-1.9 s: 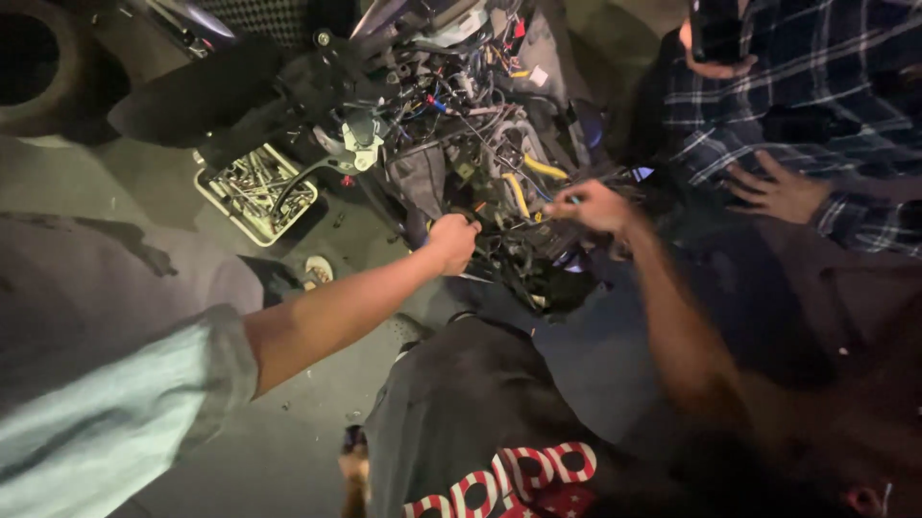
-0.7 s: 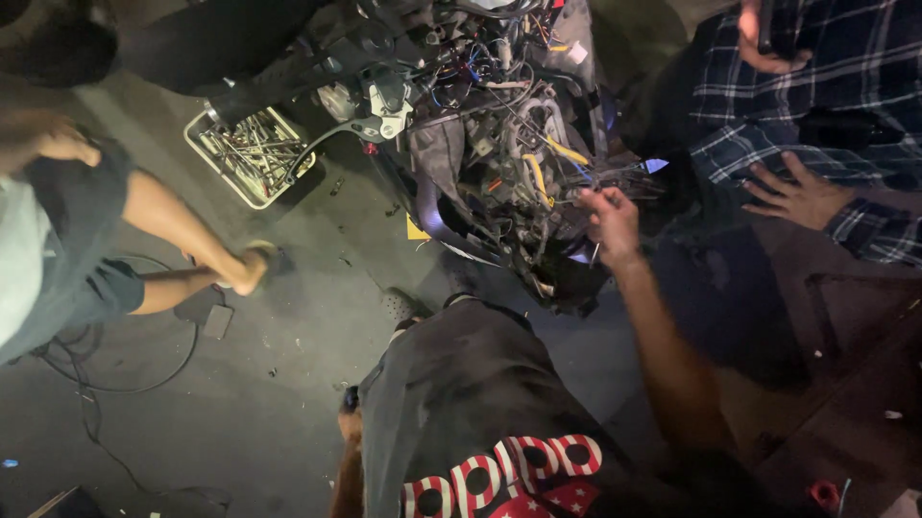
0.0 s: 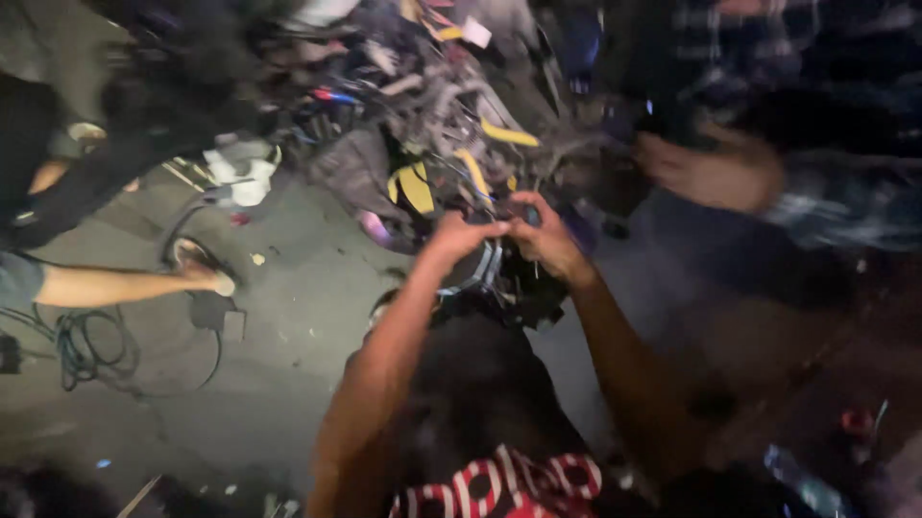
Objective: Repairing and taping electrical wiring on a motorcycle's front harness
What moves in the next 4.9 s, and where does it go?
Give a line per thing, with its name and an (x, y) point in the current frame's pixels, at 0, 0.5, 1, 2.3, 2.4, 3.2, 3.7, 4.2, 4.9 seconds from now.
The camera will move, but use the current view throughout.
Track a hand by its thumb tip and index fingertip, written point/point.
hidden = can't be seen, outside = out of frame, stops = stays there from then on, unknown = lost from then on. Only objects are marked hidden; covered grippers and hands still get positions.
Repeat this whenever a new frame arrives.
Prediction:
black pouch with light-blue trim: (475, 266) (462, 268) (467, 278) (469, 277) (467, 280) stops
small blue-handled screwdriver: hidden hidden hidden (506, 208) (506, 208) (507, 212) (503, 211) (511, 236) (529, 209)
left hand: (509, 228)/(484, 225) (480, 242)/(463, 206) (468, 247)/(447, 231) (472, 236)/(465, 215) (473, 236)/(463, 216) (469, 229)/(459, 216) (469, 230)/(456, 213) (470, 227)/(463, 215) (464, 235)/(454, 215)
right hand: (505, 222)/(513, 196) (507, 193)/(518, 174) (490, 178)/(500, 168) (475, 204)/(507, 157) (477, 206)/(507, 157) (473, 197)/(504, 153) (471, 194)/(499, 163) (498, 117)/(487, 119) (504, 191)/(531, 158)

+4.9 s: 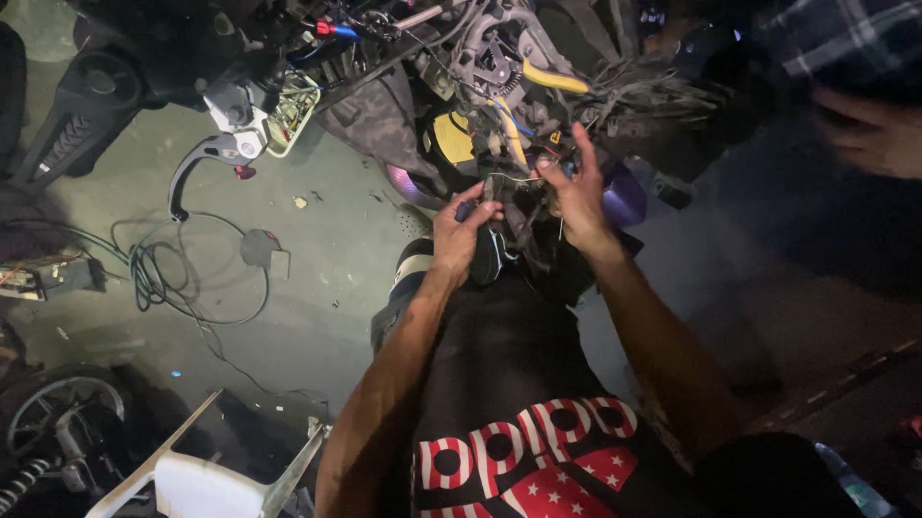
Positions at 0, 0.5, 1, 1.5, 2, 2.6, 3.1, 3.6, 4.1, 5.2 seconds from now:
black pouch with light-blue trim: (487, 253) (487, 254) (486, 253) (428, 265) (355, 297) (301, 293) (393, 146) (408, 154) (390, 117) (348, 132)
small blue-handled screwdriver: (566, 180) (564, 181) (566, 180) (550, 252) hidden hidden hidden hidden hidden hidden
left hand: (493, 204)/(484, 182) (488, 201)/(484, 183) (498, 204)/(485, 183) (395, 231)/(408, 215) (320, 252)/(340, 241) (241, 244)/(312, 227) (348, 106)/(354, 84) (324, 75)/(327, 73) (334, 66)/(352, 82) (286, 84)/(296, 125)
right hand: (540, 158)/(574, 122) (537, 160)/(583, 128) (542, 158)/(583, 129) (555, 194)/(563, 184) (352, 318)/(342, 309) (314, 273)/(322, 230) (415, 96)/(426, 76) (385, 105)/(389, 78) (394, 71)/(407, 46) (338, 96)/(357, 75)

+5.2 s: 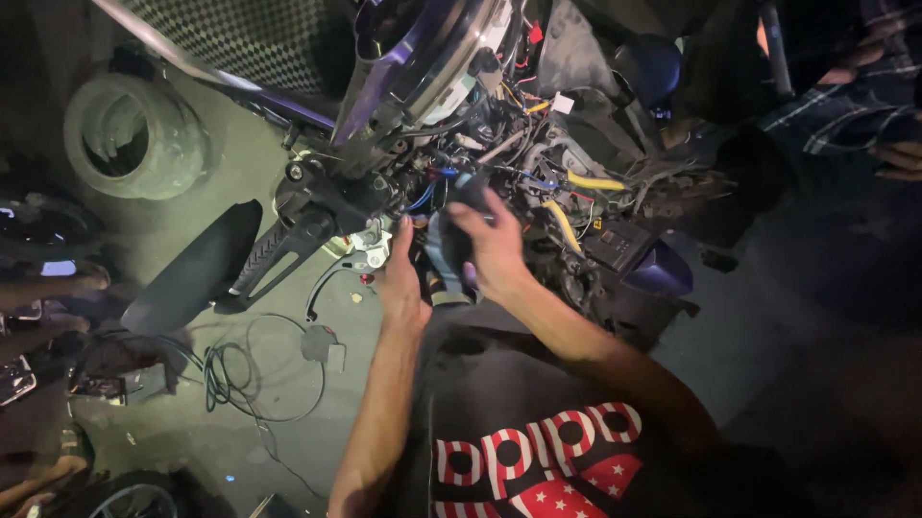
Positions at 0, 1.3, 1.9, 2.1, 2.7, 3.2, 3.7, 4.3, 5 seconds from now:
black pouch with light-blue trim: (451, 237) (522, 244) (556, 245) (574, 219) (556, 275) (564, 280) (472, 276) (471, 271) (479, 255)
left hand: (415, 209)/(408, 236) (445, 218)/(444, 213) (512, 214)/(519, 214) (507, 218)/(513, 220) (520, 218)/(511, 212) (502, 220)/(496, 223) (479, 240)/(448, 229) (479, 226)/(474, 240) (509, 216)/(486, 231)
right hand: (445, 212)/(456, 196) (507, 216)/(520, 210) (544, 205)/(558, 200) (583, 177)/(593, 173) (530, 238)/(535, 234) (555, 240)/(553, 229) (496, 238)/(484, 211) (513, 216)/(511, 204) (523, 216)/(515, 201)

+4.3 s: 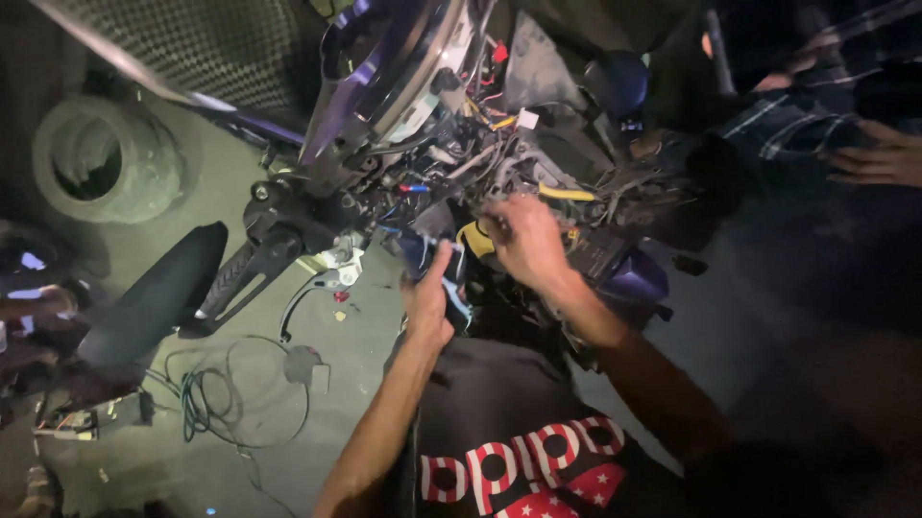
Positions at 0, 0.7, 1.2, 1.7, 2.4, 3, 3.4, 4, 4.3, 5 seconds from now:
black pouch with light-blue trim: (444, 281) (452, 263) (466, 278) (486, 285) (488, 291) (491, 295) (487, 299) (493, 304) (493, 302) (445, 291)
yellow-handled wire stripper: (540, 194) (540, 194) (540, 194) (540, 194) (558, 192) (520, 215) (490, 245) (526, 217) (570, 265) (749, 327)
left hand: (450, 235)/(446, 249) (480, 224)/(459, 240) (446, 226)/(479, 254) (505, 239)/(501, 237) (501, 240)/(498, 251) (504, 248)/(503, 246) (506, 245)/(508, 247) (511, 264)/(510, 261) (511, 267)/(504, 255) (443, 249)/(440, 246)
right hand: (484, 225)/(481, 212) (491, 225)/(484, 210) (512, 242)/(505, 226) (536, 228)/(533, 219) (580, 195)/(588, 184) (561, 225)/(525, 187) (526, 231)/(480, 228) (547, 250)/(524, 214) (554, 279)/(551, 254) (731, 328)/(743, 303)

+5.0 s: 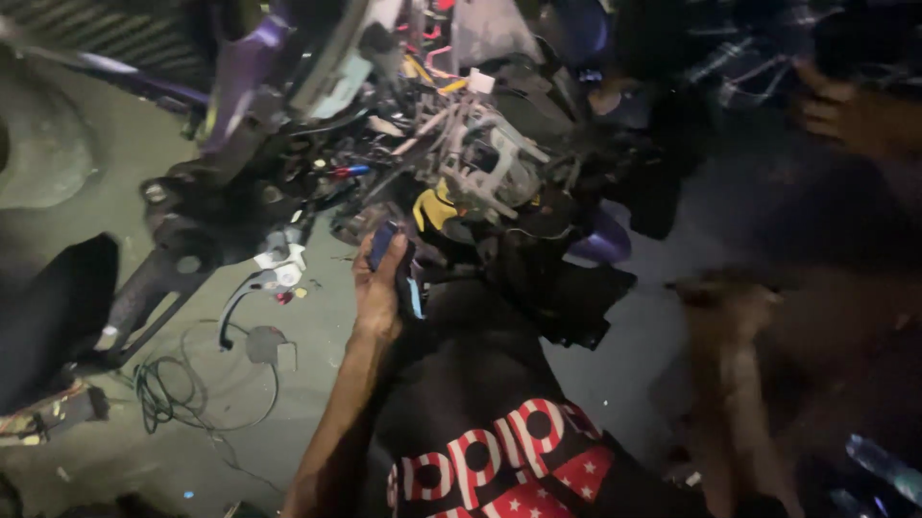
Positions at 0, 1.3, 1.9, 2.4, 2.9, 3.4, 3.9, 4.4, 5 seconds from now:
black pouch with light-blue trim: (408, 279) (376, 293) (373, 280) (367, 278) (389, 269) (402, 233) (416, 227) (425, 184) (424, 188)
yellow-handled wire stripper: (716, 289) (486, 185) (471, 204) (468, 238) stops
left hand: (402, 234)/(398, 229) (357, 244)/(364, 254) (345, 218)/(353, 227) (298, 252)/(345, 227) (389, 231)/(395, 216) (370, 195)/(370, 186) (372, 177)/(364, 181) (364, 171)/(365, 183) (367, 160)/(353, 176)
right hand: (696, 287)/(708, 263) (485, 198)/(496, 155) (471, 200)/(481, 164) (396, 288)/(367, 239) (391, 268)/(387, 221) (381, 238)/(400, 193) (407, 186)/(417, 164) (396, 129)/(400, 113) (401, 135)/(402, 118)

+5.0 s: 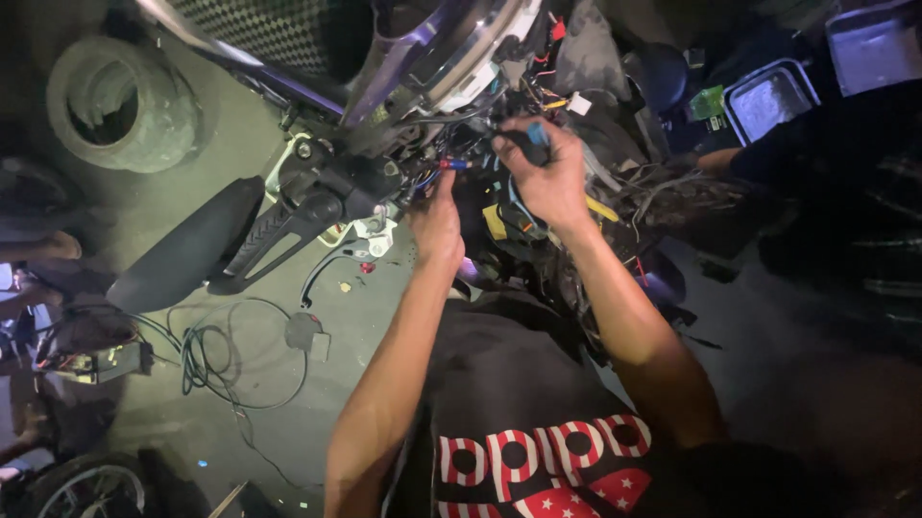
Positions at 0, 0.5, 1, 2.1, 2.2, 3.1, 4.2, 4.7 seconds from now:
black pouch with light-blue trim: (504, 191) (509, 185) (515, 188) (515, 181) (510, 179) (479, 221) (465, 214) (491, 214)
left hand: (452, 162)/(434, 176) (463, 163)/(448, 171) (452, 169)/(444, 169) (460, 152)/(445, 155) (457, 150)/(440, 154) (459, 165)/(438, 178) (418, 185)/(431, 175) (421, 203)/(414, 189)
right hand: (492, 141)/(497, 126) (505, 138)/(509, 122) (507, 143)/(515, 128) (496, 133)/(509, 111) (497, 133)/(510, 111) (476, 175)/(482, 151) (465, 214)/(462, 148) (492, 174)/(509, 144)

